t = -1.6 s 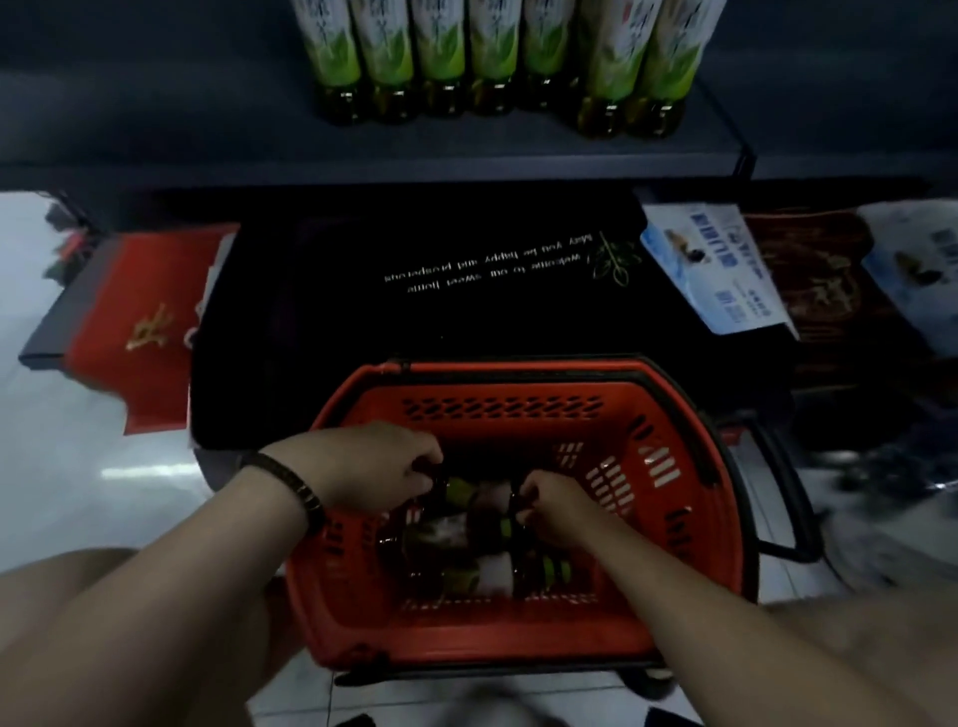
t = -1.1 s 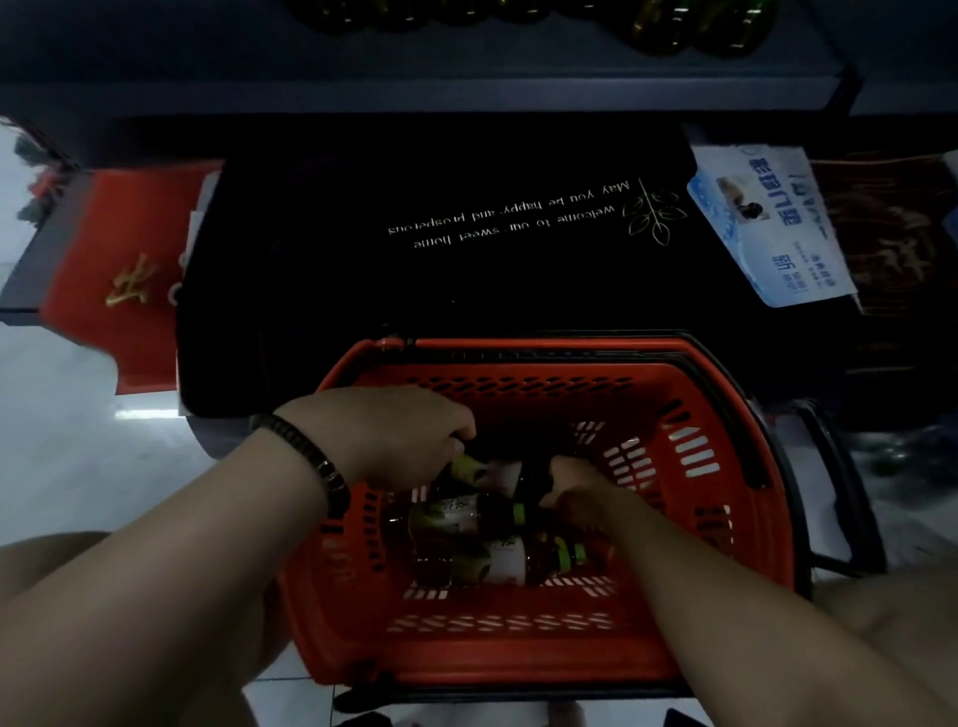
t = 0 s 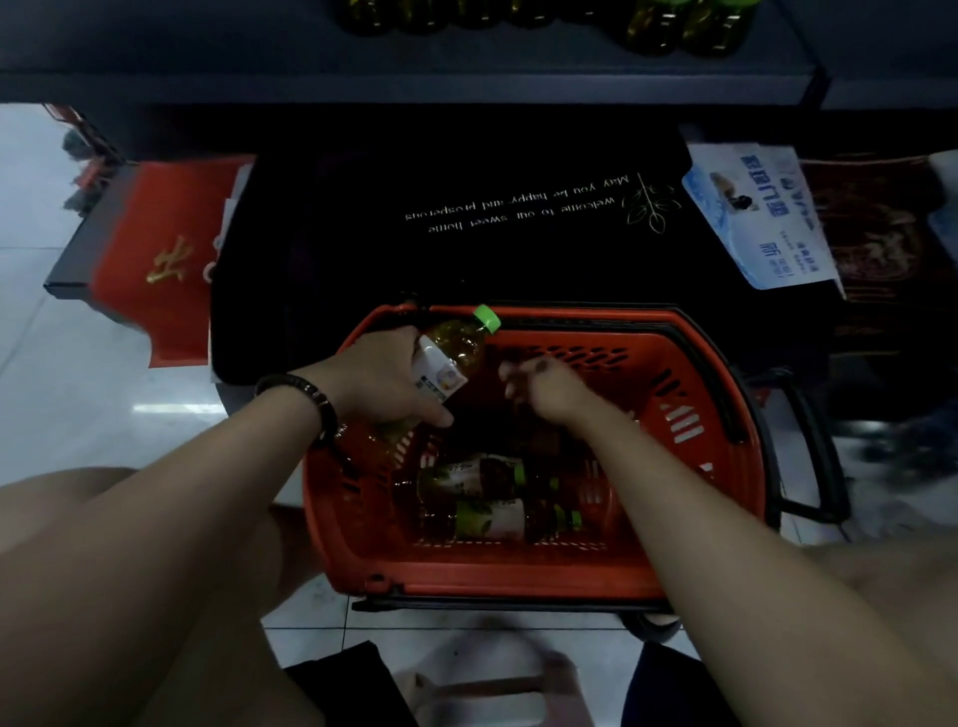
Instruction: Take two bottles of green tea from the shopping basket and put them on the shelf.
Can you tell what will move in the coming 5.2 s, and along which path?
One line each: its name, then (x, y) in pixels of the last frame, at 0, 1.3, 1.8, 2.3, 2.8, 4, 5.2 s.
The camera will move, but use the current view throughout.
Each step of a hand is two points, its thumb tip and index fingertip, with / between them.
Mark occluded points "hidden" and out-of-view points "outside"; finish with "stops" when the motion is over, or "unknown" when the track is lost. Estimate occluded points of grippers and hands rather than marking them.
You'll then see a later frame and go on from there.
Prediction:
green tea bottle: (430, 375) (424, 356) (525, 308) (531, 269) (506, 246) (527, 147) outside
green tea bottle: hidden (528, 359) (668, 261) (677, 227) (648, 201) (675, 82) outside
left hand: (450, 421)/(433, 359) (479, 362)/(464, 334) (592, 294)/(592, 278) (603, 239)/(588, 234) (568, 203)/(559, 207) (586, 138)/(557, 132) (570, 10)/outside
right hand: (507, 369)/(508, 392) (566, 260)/(557, 286) (715, 76)/(633, 153) (642, 134)/(575, 195) (598, 192)/(579, 154) (599, 192)/(619, 103) outside

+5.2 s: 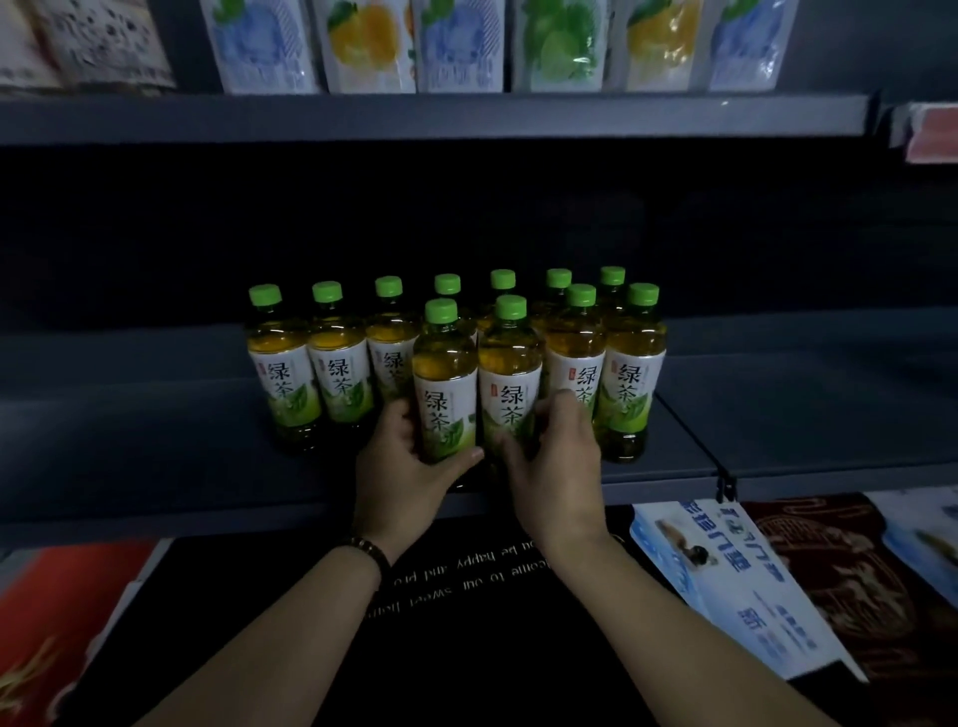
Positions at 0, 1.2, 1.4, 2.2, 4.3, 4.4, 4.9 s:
green tea bottle: (446, 397) (451, 383) (440, 383) stops
green tea bottle: (510, 393) (508, 377) (493, 374) stops
left hand: (481, 453)/(438, 405) (475, 459)/(437, 408) (458, 457)/(431, 413) outside outside outside outside
right hand: (500, 436)/(533, 417) (467, 495)/(492, 424) (458, 498)/(481, 428) outside outside outside outside

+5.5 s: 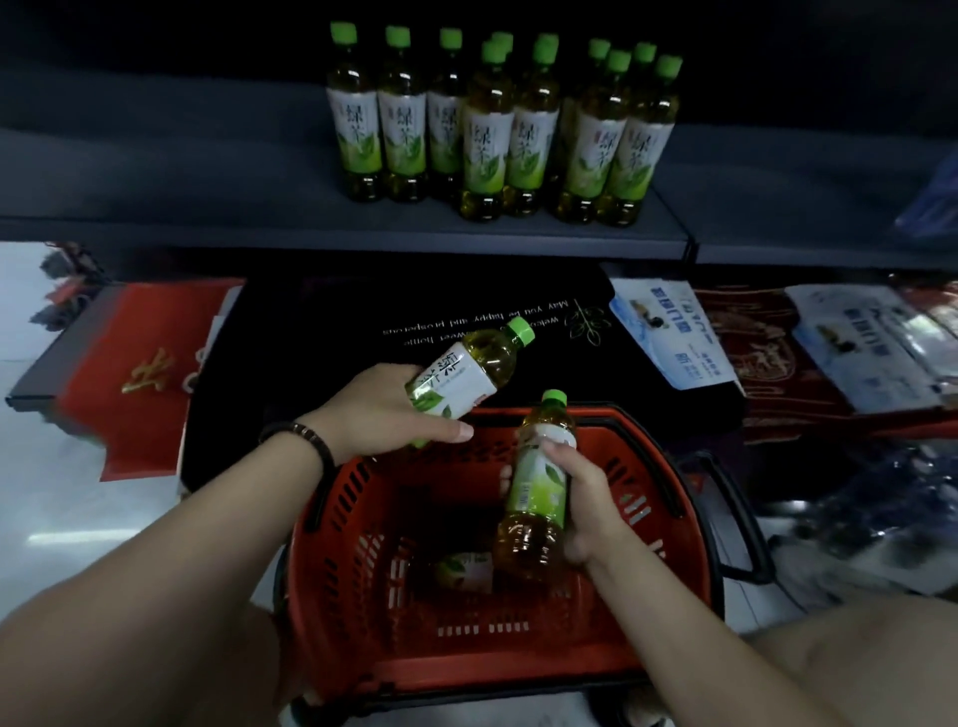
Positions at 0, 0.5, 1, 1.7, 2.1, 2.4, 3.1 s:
green tea bottle: (454, 382) (468, 312) (495, 302) (484, 285) (432, 239) (392, 152) (379, 131)
green tea bottle: (539, 483) (586, 327) (575, 277) (565, 259) (499, 208) (436, 112) (410, 106)
left hand: (469, 434)/(444, 417) (499, 311)/(489, 312) (519, 295)/(511, 292) (497, 290)/(491, 267) (453, 245)/(444, 215) (411, 167)/(393, 131) (391, 159)/(367, 114)
right hand: (536, 446)/(505, 455) (579, 292)/(538, 311) (575, 275)/(540, 266) (546, 285)/(552, 251) (485, 247)/(509, 202) (430, 155)/(459, 118) (423, 155)/(444, 105)

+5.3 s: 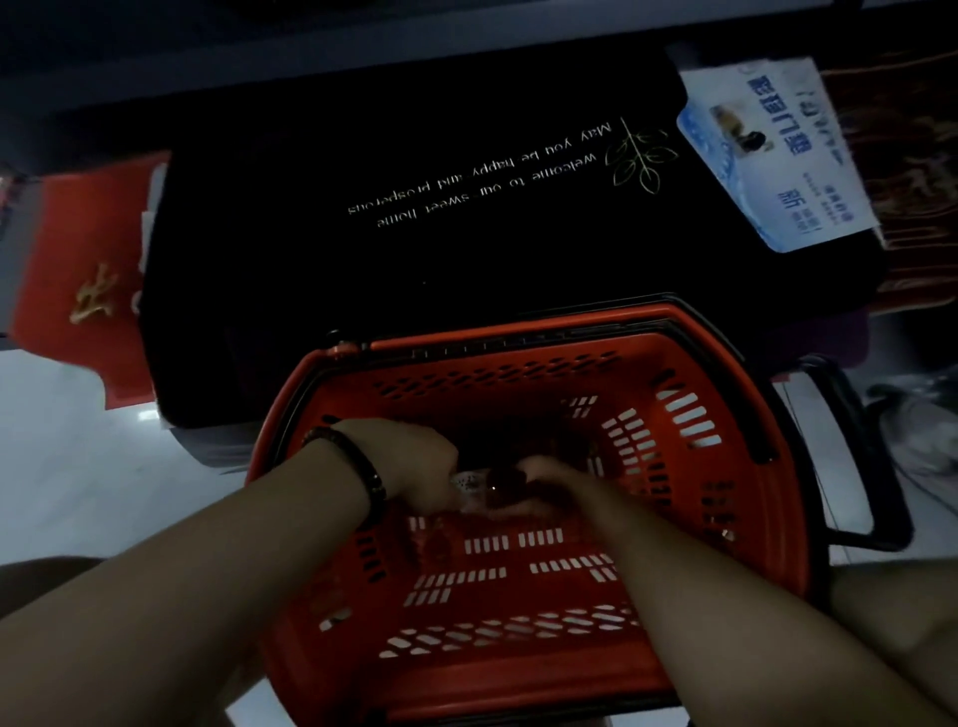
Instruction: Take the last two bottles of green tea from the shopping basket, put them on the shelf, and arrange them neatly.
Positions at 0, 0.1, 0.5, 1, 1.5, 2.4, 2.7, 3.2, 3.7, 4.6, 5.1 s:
green tea bottle: (461, 486) (453, 491) (452, 488) (427, 496) (413, 520) (408, 356) (326, 252) (476, 226) (488, 253) (70, 69) outside
green tea bottle: hidden hidden hidden (532, 456) (502, 494) (536, 404) (637, 253) (632, 254) (650, 238) outside outside
left hand: (473, 502)/(439, 481) (443, 508)/(420, 486) (457, 544)/(440, 506) (413, 553)/(403, 482) (392, 581)/(384, 499) (457, 445)/(412, 369) (423, 257)/(400, 220) (579, 189)/(551, 191) (475, 99)/(564, 190) outside outside
right hand: (507, 489)/(512, 487) (512, 475)/(505, 483) (492, 458)/(489, 490) (564, 474)/(575, 466) (511, 519)/(551, 488) (611, 443)/(600, 365) (700, 154)/(647, 119) (739, 14)/(585, 162) (761, 3)/(599, 137) outside outside

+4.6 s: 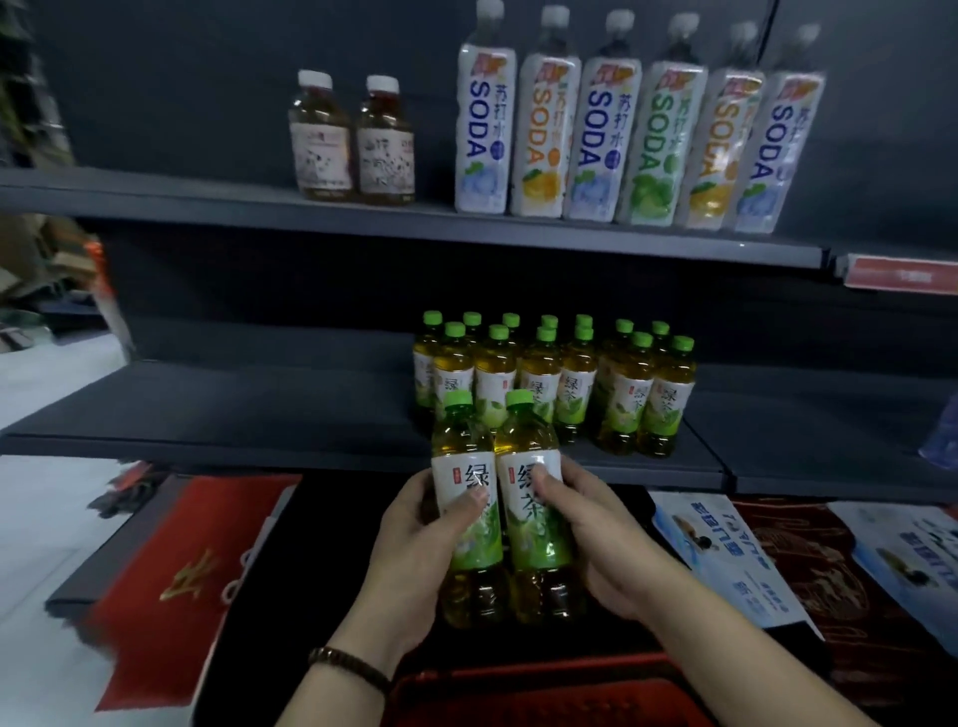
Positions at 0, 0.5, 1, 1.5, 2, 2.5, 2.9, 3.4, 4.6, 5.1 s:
green tea bottle: (469, 510) (367, 429) (354, 381) (359, 383) stops
green tea bottle: (534, 507) (418, 424) (395, 382) (403, 379) stops
left hand: (486, 493)/(473, 468) (387, 428)/(380, 408) (373, 383)/(355, 363) (378, 421)/(359, 385) (388, 420)/(359, 389) (531, 434)/(531, 413) (571, 424)/(575, 390) (578, 449)/(580, 404) (586, 439)/(590, 399) (571, 436)/(572, 405)
right hand: (527, 471)/(512, 459) (397, 433)/(413, 382) (383, 386)/(411, 350) (409, 416)/(414, 394) (429, 427)/(436, 434) (602, 433)/(608, 427) (589, 440)/(587, 408) (593, 437)/(591, 398) (604, 436)/(607, 406) (603, 434)/(600, 418)

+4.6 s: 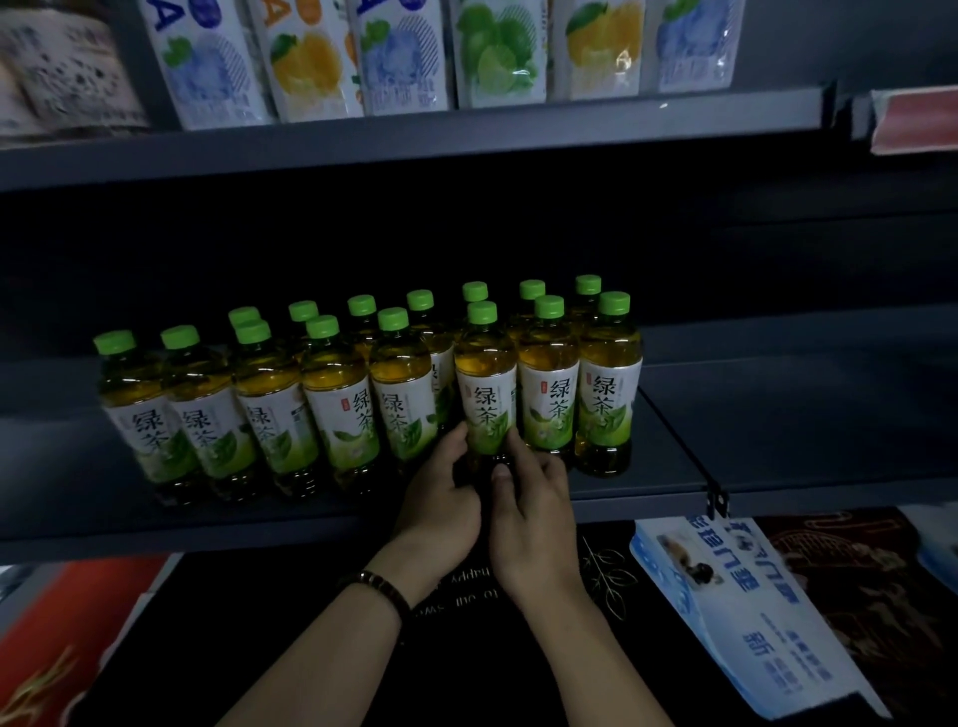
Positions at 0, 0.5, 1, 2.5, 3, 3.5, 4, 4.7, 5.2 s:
green tea bottle: (404, 402) (404, 402) (410, 401) (428, 401) stops
green tea bottle: (277, 415) (277, 415) (277, 415) (277, 415) (277, 415) (273, 414) (302, 416) stops
green tea bottle: (343, 411) (343, 411) (343, 411) (359, 409) (371, 406) stops
left hand: (479, 472)/(483, 408) (455, 470)/(458, 420) (396, 487)/(397, 413) (335, 490)/(341, 429) (351, 476)/(359, 409) (245, 481)/(253, 437) (268, 461)/(265, 427) (295, 455)/(287, 426) (171, 478)/(181, 447)
right hand: (507, 464)/(514, 414) (505, 462)/(503, 436) (423, 486)/(409, 435) (370, 512)/(359, 466) (366, 526)/(387, 442) (296, 537)/(300, 472) (283, 522)/(300, 448) (282, 528)/(285, 456) (225, 517)/(236, 455)

